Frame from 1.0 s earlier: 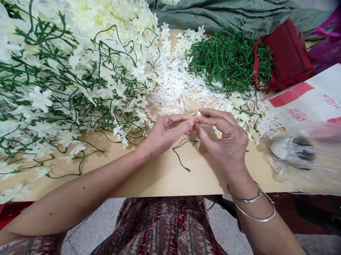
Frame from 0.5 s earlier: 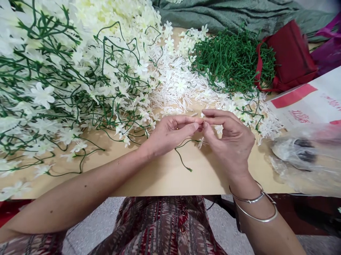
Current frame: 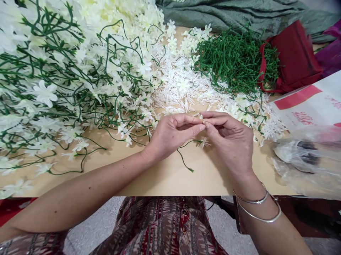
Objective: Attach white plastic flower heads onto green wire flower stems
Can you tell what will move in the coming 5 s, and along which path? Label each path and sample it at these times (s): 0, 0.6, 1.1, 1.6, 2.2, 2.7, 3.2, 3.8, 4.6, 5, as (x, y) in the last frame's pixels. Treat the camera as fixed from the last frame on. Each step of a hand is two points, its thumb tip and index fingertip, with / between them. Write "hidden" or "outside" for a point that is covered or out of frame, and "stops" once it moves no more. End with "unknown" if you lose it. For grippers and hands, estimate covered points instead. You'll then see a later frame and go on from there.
small white flower head: (201, 118) (199, 119) (203, 117) (203, 117) (199, 124) (203, 125) (201, 119) (201, 118) (199, 119) (198, 118)
left hand: (209, 129)/(207, 127) (204, 126)/(200, 129) (202, 125)/(202, 124) (204, 125)/(201, 127) (200, 126)/(195, 126) (204, 125)/(198, 128) (204, 124)/(199, 126) (200, 125)/(203, 131) (199, 129)/(201, 129) (202, 128)/(200, 130)
right hand: (203, 124)/(202, 125) (202, 125)/(201, 126) (201, 124)/(202, 125) (202, 124)/(201, 125) (200, 123)/(203, 120) (203, 124)/(215, 119) (203, 124)/(200, 123) (203, 124)/(198, 124) (202, 128)/(199, 128) (202, 126)/(199, 129)

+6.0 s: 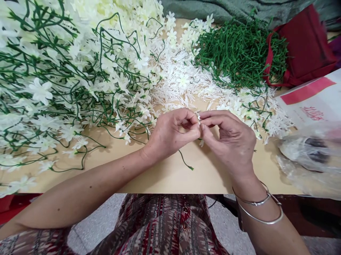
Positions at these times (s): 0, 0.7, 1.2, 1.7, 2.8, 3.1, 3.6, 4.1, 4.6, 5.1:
left hand: (199, 128)/(196, 130) (201, 122)/(197, 124) (199, 122)/(196, 124) (198, 127)/(197, 129) (203, 122)/(195, 122) (204, 120)/(197, 117) (208, 121)/(200, 123) (211, 120)/(201, 128) (208, 122)/(203, 125) (208, 126)/(203, 125)
right hand: (200, 126)/(198, 128) (204, 123)/(202, 120) (203, 123)/(199, 124) (202, 126)/(201, 130) (202, 121)/(208, 119) (206, 119)/(211, 112) (202, 122)/(204, 119) (202, 121)/(204, 123) (204, 122)/(203, 122) (202, 123)/(201, 121)

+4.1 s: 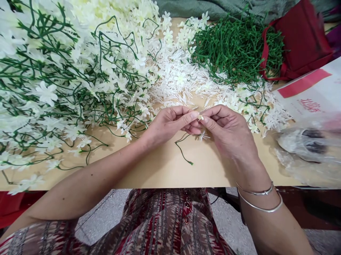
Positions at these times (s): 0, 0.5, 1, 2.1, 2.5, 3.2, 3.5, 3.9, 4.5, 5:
small white flower head: (200, 117) (198, 112) (198, 116) (196, 114) stops
left hand: (206, 115)/(198, 124) (204, 117)/(200, 121) (204, 121)/(200, 121) (194, 119)/(198, 122) (196, 119)/(196, 124) (199, 117)/(199, 122) (199, 117)/(198, 122) (197, 118)/(197, 122) (195, 119)/(195, 122) (196, 122)/(197, 124)
right hand: (199, 117)/(201, 119) (201, 118)/(199, 117) (199, 119)/(198, 117) (199, 119)/(194, 119) (198, 120)/(194, 120) (199, 119)/(195, 119) (199, 119)/(195, 119) (199, 119)/(194, 118) (198, 120)/(196, 119) (197, 121)/(196, 123)

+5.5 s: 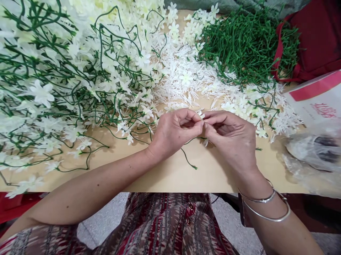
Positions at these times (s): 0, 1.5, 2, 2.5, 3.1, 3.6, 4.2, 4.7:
small white flower head: (201, 115) (201, 122) (204, 116) (204, 118) (205, 118) (206, 118) (204, 120) (204, 120)
left hand: (204, 127)/(201, 127) (206, 119)/(201, 121) (211, 115)/(201, 120) (212, 120)/(205, 121) (213, 122)/(205, 123) (212, 123)/(206, 123) (211, 123)/(203, 124) (211, 122)/(203, 124)
right hand: (202, 125)/(203, 127) (203, 122)/(204, 120) (207, 120)/(205, 118) (207, 121)/(204, 123) (207, 121)/(203, 122) (208, 122)/(204, 124) stops

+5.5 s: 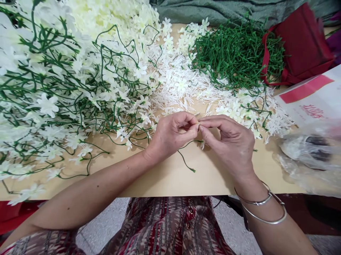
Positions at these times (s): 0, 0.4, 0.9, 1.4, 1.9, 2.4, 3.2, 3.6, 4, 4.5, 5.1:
small white flower head: (199, 125) (198, 124) (199, 125) (199, 126) (198, 123) (207, 118) (210, 117) (194, 116) (188, 112) (186, 109) (189, 108)
small white flower head: hidden hidden hidden hidden hidden (191, 116) (183, 112) hidden hidden hidden hidden
thin white plastic stamen: hidden hidden hidden hidden hidden hidden hidden hidden hidden (200, 86) (198, 105)
left hand: (200, 129)/(197, 131) (201, 129)/(197, 131) (201, 130)/(197, 131) (202, 132)/(196, 130) (201, 130)/(195, 129) (189, 118)/(186, 119) (189, 118)/(190, 108) (194, 118)/(191, 119) (190, 113)/(183, 114) (195, 110)/(184, 109) (191, 111)/(185, 110)
right hand: (200, 127)/(197, 129) (200, 127)/(198, 129) (201, 128)/(199, 132) (200, 129)/(200, 130) (199, 127)/(200, 126) (213, 116)/(213, 121) (215, 116)/(218, 119) (212, 117)/(213, 119) (199, 118)/(191, 119) (204, 93)/(197, 93) (199, 104)/(201, 107)

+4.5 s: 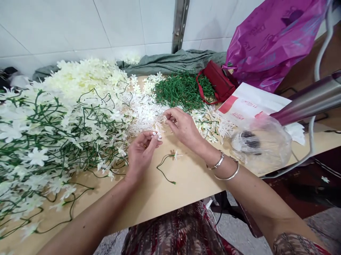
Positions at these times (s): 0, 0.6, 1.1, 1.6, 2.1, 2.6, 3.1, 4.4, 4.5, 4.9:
small white flower head: (157, 135) (160, 134) (159, 137) (161, 136) (162, 136) (170, 128) (180, 115) (168, 138) (168, 139) (165, 141)
green wire stem with a white flower: (158, 167) (158, 167) (158, 167) (158, 167) (158, 167) (158, 167) (158, 167) (154, 160) stops
thin white plastic stamen: (164, 117) (163, 131) (160, 137) (161, 135) (162, 136) hidden hidden hidden hidden hidden
left hand: (162, 135)/(156, 135) (161, 136)/(158, 136) (163, 138)/(162, 136) (163, 139)/(163, 137) (162, 140)/(161, 139) (165, 143)/(166, 138) (184, 182)/(176, 156) (165, 143)/(164, 143) stops
right hand: (169, 121)/(164, 122) (164, 131)/(166, 132) (162, 136)/(160, 142) (161, 136)/(163, 136) (161, 139)/(165, 142) (166, 129)/(173, 129) (177, 118)/(185, 115) (165, 140)/(171, 137) (164, 141)/(170, 137) (162, 143)/(169, 139)

